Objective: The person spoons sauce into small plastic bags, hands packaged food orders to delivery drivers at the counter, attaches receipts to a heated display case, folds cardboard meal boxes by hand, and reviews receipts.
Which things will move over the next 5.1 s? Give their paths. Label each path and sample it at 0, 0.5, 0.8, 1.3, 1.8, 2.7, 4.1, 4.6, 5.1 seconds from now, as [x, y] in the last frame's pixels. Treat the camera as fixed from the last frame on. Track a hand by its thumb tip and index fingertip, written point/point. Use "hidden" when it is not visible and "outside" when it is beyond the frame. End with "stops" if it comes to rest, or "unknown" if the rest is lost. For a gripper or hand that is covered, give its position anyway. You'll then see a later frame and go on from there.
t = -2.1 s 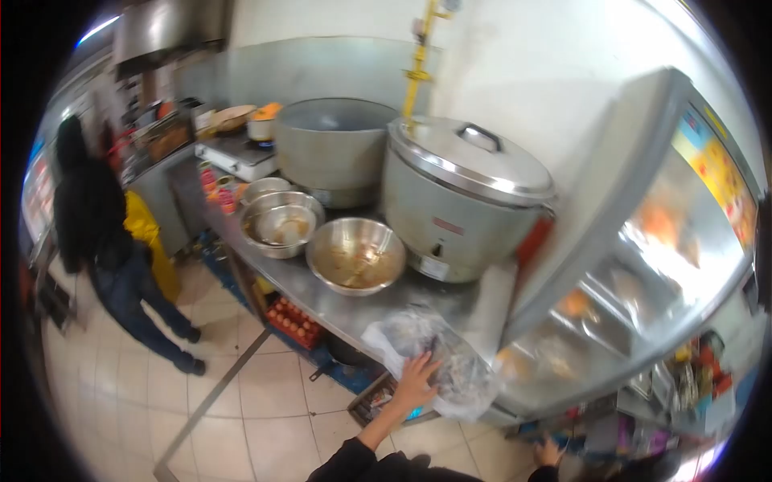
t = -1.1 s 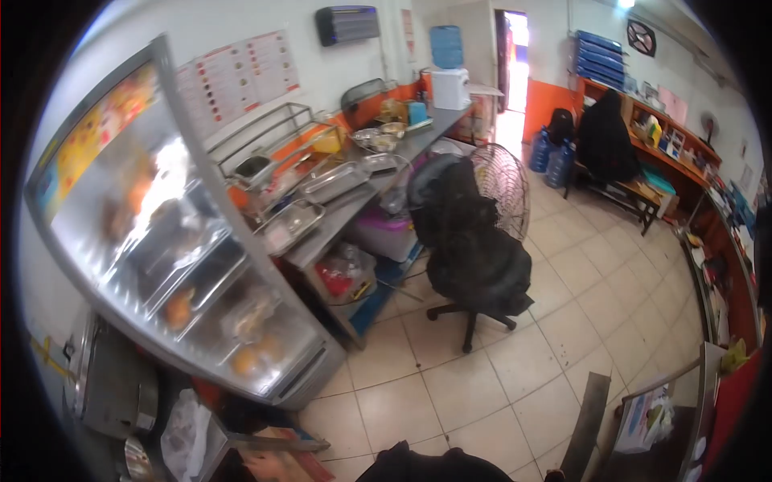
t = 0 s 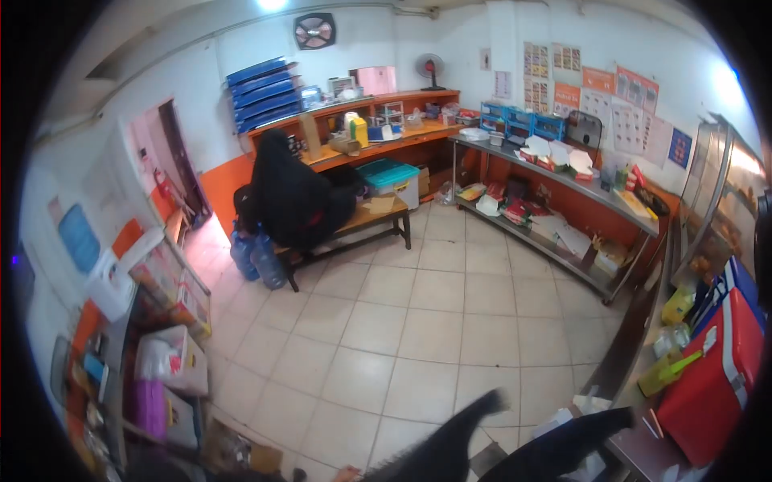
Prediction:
meal box with rice and fried chicken: hidden [531, 154] [531, 154] [531, 154] [531, 154] [532, 156] [526, 167] [525, 168] [522, 172]
left hand: [359, 467]/[355, 467] [387, 357]/[383, 360] [448, 252]/[444, 257] [534, 155]/[536, 156] [515, 122]/[517, 124] [488, 128]/[488, 126] [516, 159]/[518, 159] stops
right hand: [498, 456]/[500, 455] [518, 335]/[517, 339] [532, 307]/[530, 311] [551, 167]/[552, 171] [582, 124]/[585, 126] [521, 152]/[522, 152] [555, 167]/[559, 172] [580, 167]/[587, 169] [596, 144]/[598, 143]

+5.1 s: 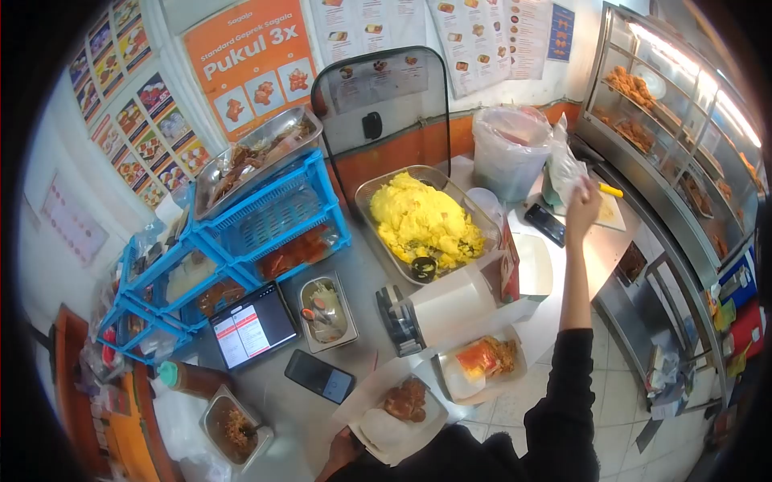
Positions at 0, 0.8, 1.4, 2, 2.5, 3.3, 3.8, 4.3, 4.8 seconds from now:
meal box with rice and fried chicken: [397, 415] [401, 414] [407, 411] [407, 411] [407, 411] [420, 395] [411, 387] stops
meal box with sauce-topped food: [481, 364] [481, 364] [481, 364] [481, 364] [481, 364] [490, 348] [474, 342] stops
empty green and white meal box: [527, 265] [527, 265] [527, 249] [610, 260] [533, 260] stops
empty green and white meal box: [452, 305] [452, 305] [452, 305] [529, 262] hidden hidden hidden hidden hidden
clear plastic glove: [563, 169] [365, 260] [365, 260] [365, 260] [365, 260] [365, 260] [365, 260] hidden hidden
left hand: [366, 438]/[360, 422] [366, 441]/[361, 423] [421, 305]/[417, 273] [521, 226]/[512, 219] [455, 245]/[453, 230] [391, 422]/[377, 407] [350, 464]/[342, 447] [227, 461]/[196, 447] [223, 478]/[194, 468]
right hand: [578, 184]/[580, 175] [546, 301]/[544, 294] [533, 276]/[544, 281] [599, 283]/[602, 285] [555, 282]/[557, 270] [525, 336]/[520, 336] [475, 390]/[487, 375] outside [209, 472]/[206, 463]

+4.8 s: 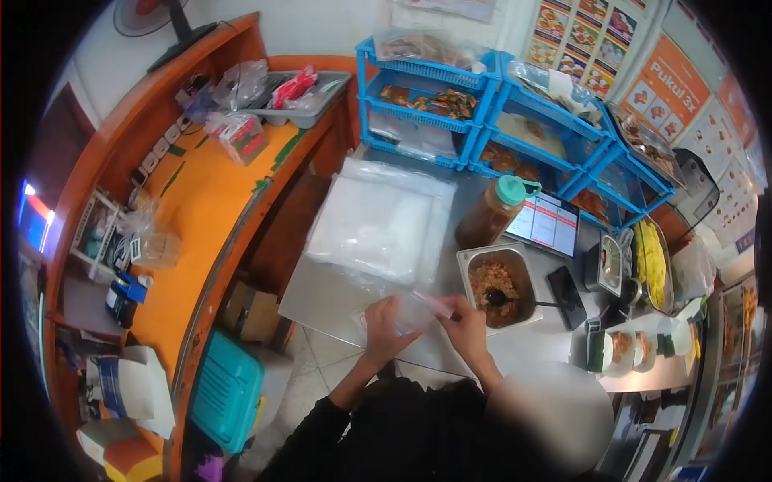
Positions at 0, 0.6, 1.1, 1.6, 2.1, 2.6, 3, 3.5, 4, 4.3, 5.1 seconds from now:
small clear plastic sauce bag: hidden hidden hidden [423, 320] [441, 324] [453, 316] [452, 319] [449, 365] [495, 345] [517, 314] [552, 331]
left hand: [421, 329]/[397, 295] [406, 298]/[407, 289] [384, 308]/[383, 299] [421, 322]/[419, 311] [441, 324]/[441, 317] [444, 312]/[451, 305] [447, 310]/[452, 312] [447, 350]/[442, 359] [483, 359]/[491, 313] [498, 314]/[508, 310] [536, 352]/[548, 327]
right hand: [438, 315]/[442, 302] [444, 302]/[448, 295] [419, 301]/[425, 278] [423, 319]/[430, 311] [447, 326]/[452, 327] [463, 322]/[469, 325] [463, 323]/[469, 325] [473, 362]/[467, 359] [498, 355]/[506, 323] [522, 325]/[529, 320] [547, 337]/[551, 326]

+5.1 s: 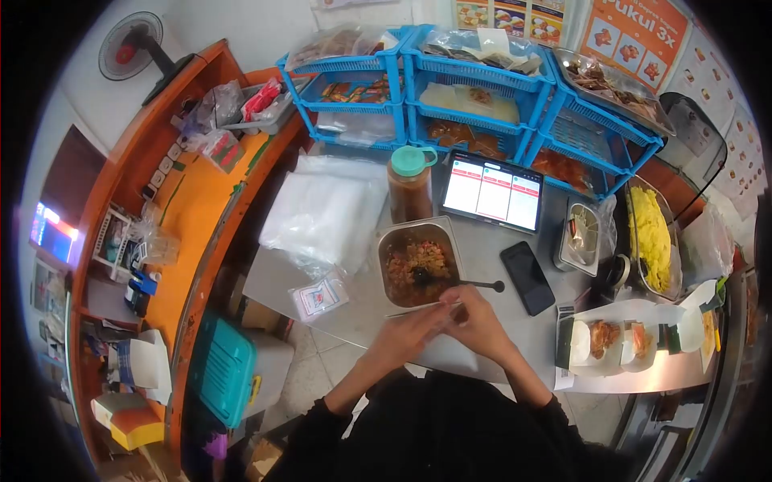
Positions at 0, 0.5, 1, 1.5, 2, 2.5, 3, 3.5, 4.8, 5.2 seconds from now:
small clear plastic sauce bag: [454, 313] [404, 330] [389, 330] [392, 330] [384, 330] [360, 311] [370, 280] [410, 268] [390, 275] [404, 295]
black long-handled spoon: [458, 282] [458, 282] [432, 287] [435, 281] [444, 280] [446, 288] [465, 279] [458, 260] [444, 270] [444, 270]
left hand: [436, 336]/[445, 308] [402, 334]/[400, 306] [393, 342]/[400, 314] [398, 344]/[404, 316] [392, 340]/[396, 312] [368, 324]/[368, 296] [372, 292]/[361, 257] [412, 287]/[400, 236] [389, 282]/[393, 262] [394, 299]/[403, 272]
right hand: [447, 320]/[449, 307] [416, 318]/[417, 301] [437, 289]/[427, 278] [446, 281]/[432, 278] [455, 273]/[457, 271] [455, 286]/[459, 280] [488, 280]/[491, 280] [477, 251]/[480, 245] [406, 277]/[401, 272] [419, 296]/[418, 294]

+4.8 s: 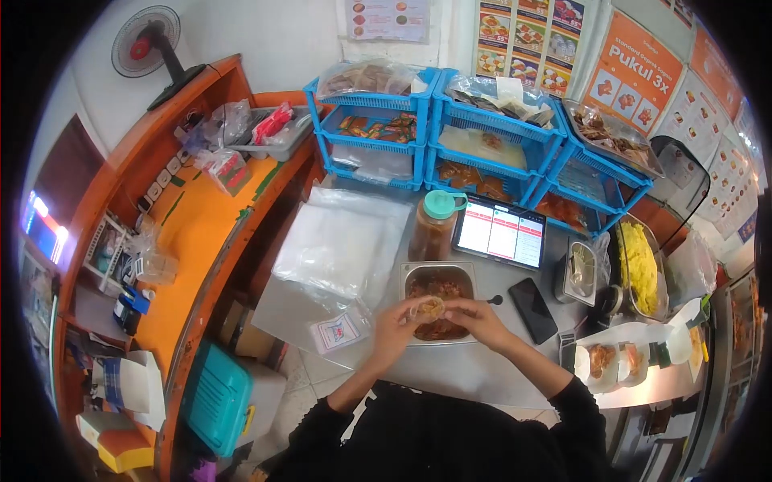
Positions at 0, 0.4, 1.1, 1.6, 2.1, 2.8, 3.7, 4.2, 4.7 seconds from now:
labelled pack of small plastic bags: [339, 330] [339, 330] [339, 330] [339, 330] [339, 330] [339, 330] [339, 330] [342, 325] [366, 326]
small clear plastic sauce bag: [427, 311] [438, 330] [491, 349] [499, 358] [489, 373] [498, 348] [475, 345] [505, 195] hidden
left hand: [423, 317]/[427, 299] [428, 333]/[439, 309] [484, 345]/[477, 314] [500, 351]/[507, 330] [487, 368]/[491, 361] [478, 335]/[475, 333] [469, 343]/[469, 338] [373, 330]/[352, 296] [367, 337]/[344, 305]
right hand: [446, 313]/[439, 309] [452, 330]/[449, 328] [500, 351]/[504, 344] [517, 347]/[526, 347] [497, 357]/[506, 354] [518, 355]/[541, 318] [486, 347]/[504, 311] [526, 197]/[519, 186] [381, 321]/[375, 314]

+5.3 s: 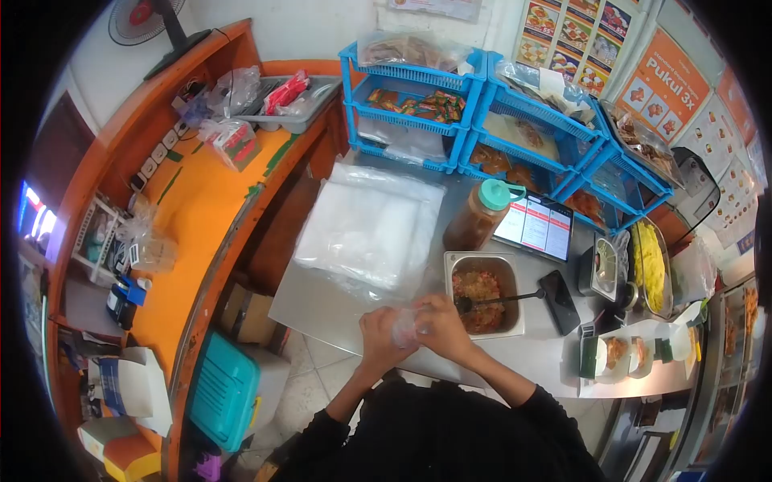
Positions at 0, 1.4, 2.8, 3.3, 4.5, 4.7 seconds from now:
labelled pack of small plastic bags: [404, 328] [383, 311] stops
small clear plastic sauce bag: hidden [491, 334] [538, 320] [548, 330] [331, 361] [241, 362]
left hand: [416, 335]/[398, 306] [485, 342]/[482, 338] [535, 320]/[537, 316] [537, 323]/[539, 325] [340, 373]/[301, 344] [231, 364]/[209, 358]
right hand: [417, 331]/[418, 326] [492, 347]/[495, 343] [542, 327]/[547, 326] [548, 328]/[549, 320] [336, 348]/[334, 345] [257, 349]/[254, 349]

